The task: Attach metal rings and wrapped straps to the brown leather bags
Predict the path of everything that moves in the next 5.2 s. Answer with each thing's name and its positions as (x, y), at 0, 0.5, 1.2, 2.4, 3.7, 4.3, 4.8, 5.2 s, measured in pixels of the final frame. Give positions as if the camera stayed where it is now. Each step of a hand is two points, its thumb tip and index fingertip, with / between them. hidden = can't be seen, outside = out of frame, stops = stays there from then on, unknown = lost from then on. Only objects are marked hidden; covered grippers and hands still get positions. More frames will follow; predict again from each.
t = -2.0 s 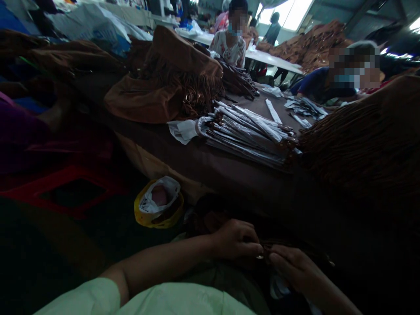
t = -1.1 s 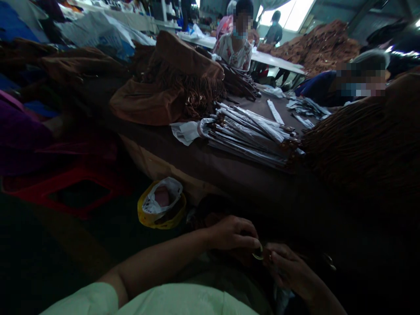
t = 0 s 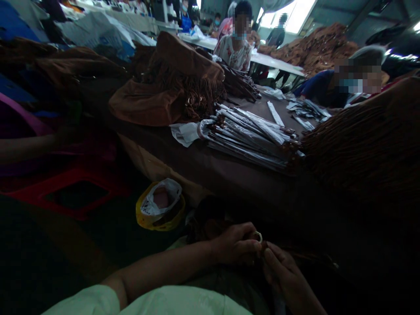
brown leather fringed bag: (236, 241) (236, 244) (234, 241) (234, 249) (230, 239) (233, 243) stops
white-wrapped leather strap: (278, 299) (279, 298) (280, 296) (278, 309) (280, 293) (281, 305) (276, 305) (287, 299)
gold metal ring: (258, 239) (267, 265) (261, 257) (259, 274) (263, 253) (263, 253) (258, 251) (267, 266)
left hand: (262, 244)/(256, 243) (269, 269)/(262, 266) (264, 252)/(261, 254) (267, 274)/(261, 273) (270, 242)/(258, 247) (269, 239)/(262, 253) (262, 235)/(258, 250) (273, 258)/(264, 264)

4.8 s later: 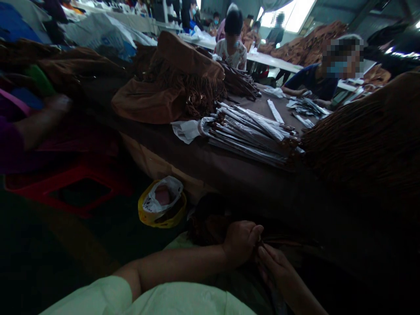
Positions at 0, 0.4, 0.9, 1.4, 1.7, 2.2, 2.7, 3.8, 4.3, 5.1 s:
brown leather fringed bag: (233, 238) (234, 237) (232, 234) (231, 234) (232, 236) (231, 238) (242, 243) (332, 302) (314, 310) (269, 274)
white-wrapped leather strap: (276, 293) (287, 287) (274, 286) (281, 293) (276, 296) (272, 298) (272, 257) outside (313, 279) (280, 259)
gold metal ring: (259, 243) (267, 257) (264, 253) (261, 248) (259, 246) (252, 232) (246, 219) hidden hidden hidden
left hand: (263, 227)/(259, 242) (273, 249)/(264, 255) (263, 230)/(255, 242) (262, 229)/(255, 239) (266, 229)/(258, 245) (262, 229)/(260, 246) (254, 209)/(247, 222) (327, 242)/(285, 248) (282, 248)/(263, 248) (299, 278)/(282, 269)
right hand: (259, 247)/(259, 264) (273, 255)/(280, 273) (258, 245)/(262, 259) (255, 245)/(259, 261) (263, 250)/(261, 266) (255, 254)/(257, 269) (269, 260)/(259, 254) outside outside (285, 308)/(276, 292)

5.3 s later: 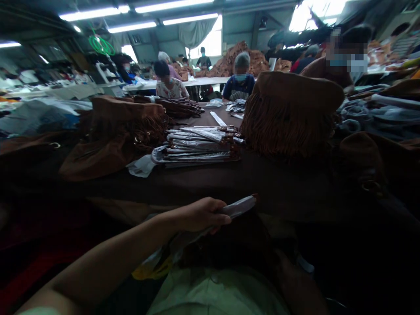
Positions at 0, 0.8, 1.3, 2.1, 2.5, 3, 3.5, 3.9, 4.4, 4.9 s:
brown leather fringed bag: (240, 247) (248, 242) (249, 241) (246, 244) stops
white-wrapped leather strap: (210, 223) (219, 215) (221, 220) (220, 226) (215, 227) (214, 230) (216, 237) (217, 240) (217, 242) (217, 250)
gold metal ring: hidden hidden (265, 217) (256, 224) (256, 221) (254, 221) (254, 222) (254, 222) (248, 221) (245, 219)
left hand: (232, 221)/(226, 223) (240, 222)/(232, 222) (271, 222)/(260, 217) (259, 225)/(252, 215) (258, 223)/(253, 214) (257, 218)/(250, 210) (258, 220)/(250, 210) (260, 219)/(252, 214) (256, 215)/(245, 209) (251, 216)/(242, 212)
right hand: (280, 268)/(272, 253) (270, 212)/(263, 217) (275, 214)/(267, 210) (260, 228)/(254, 216) (257, 226)/(253, 214) (256, 222)/(250, 216) (257, 225)/(253, 214) (255, 225)/(251, 215) (247, 223)/(246, 212) (248, 223)/(242, 213)

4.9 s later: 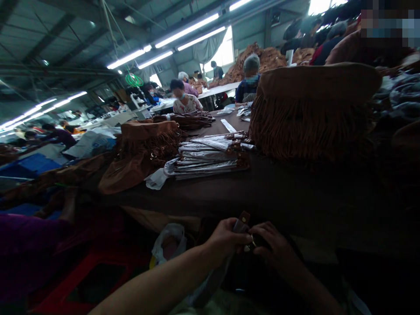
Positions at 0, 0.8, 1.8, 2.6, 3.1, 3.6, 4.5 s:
brown leather fringed bag: (249, 271) (252, 271) (250, 270) (251, 268) (266, 279) (279, 304) (259, 293)
white-wrapped leather strap: (217, 276) (221, 279) (220, 276) (208, 272) (224, 267) (237, 280) (223, 276)
gold metal ring: (252, 241) (249, 242) (244, 242) (267, 239) (288, 246) (301, 272) (274, 261)
left hand: (256, 238)/(249, 231) (251, 238)/(247, 238) (249, 236)/(244, 235) (254, 229)/(247, 227) (283, 248)/(287, 245) (295, 302)/(295, 273) (261, 278)/(272, 263)
right hand: (254, 247)/(249, 233) (250, 246)/(245, 233) (247, 242)/(241, 231) (267, 244)/(261, 230) (290, 260)/(288, 252) (303, 274)/(301, 286) (274, 269)/(267, 250)

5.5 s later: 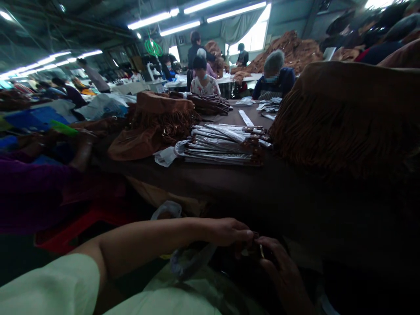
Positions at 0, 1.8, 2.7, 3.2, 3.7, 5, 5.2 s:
brown leather fringed bag: (246, 267) (226, 248) (244, 248) (244, 257) (243, 258) (248, 269) (246, 270)
white-wrapped leather strap: (197, 260) (242, 276) (220, 206) hidden hidden (211, 237) (193, 240)
gold metal ring: (262, 251) (260, 253) (284, 262) (273, 264) (275, 272) (261, 258) (257, 257)
left hand: (258, 232)/(252, 248) (189, 256)/(191, 266) (217, 202)/(212, 210) (246, 255)/(245, 248) unknown
right hand: (262, 257)/(258, 244) (265, 261)/(258, 249) (286, 271)/(275, 252) (277, 271)/(267, 254) (281, 282)/(269, 262) (263, 265)/(258, 251) (259, 263)/(255, 250)

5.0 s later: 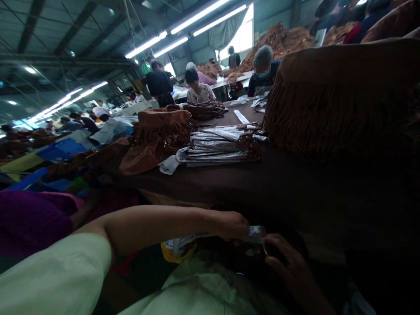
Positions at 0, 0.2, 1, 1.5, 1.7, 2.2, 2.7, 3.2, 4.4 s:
white-wrapped leather strap: (213, 233) (196, 237) (197, 236) (198, 237) (197, 238) (198, 238) (197, 240) (198, 242) (200, 246)
gold metal ring: (264, 249) (261, 248) (257, 248) (257, 248) (255, 249) (256, 249) (256, 248) (256, 251) (253, 253)
left hand: (249, 240)/(246, 243) (253, 238)/(246, 241) (252, 235)/(239, 236) (253, 235)/(240, 236) (252, 236)/(240, 237) (252, 234)/(240, 235) (252, 236)/(239, 238) (252, 243)/(242, 242) (253, 248)/(247, 248)
right hand: (266, 255)/(261, 242) (263, 253)/(259, 241) (258, 253)/(255, 243) (258, 253)/(255, 243) (258, 254)/(254, 243) (258, 254)/(254, 242) (257, 253)/(254, 243) (258, 256)/(254, 245) (257, 259)/(252, 250)

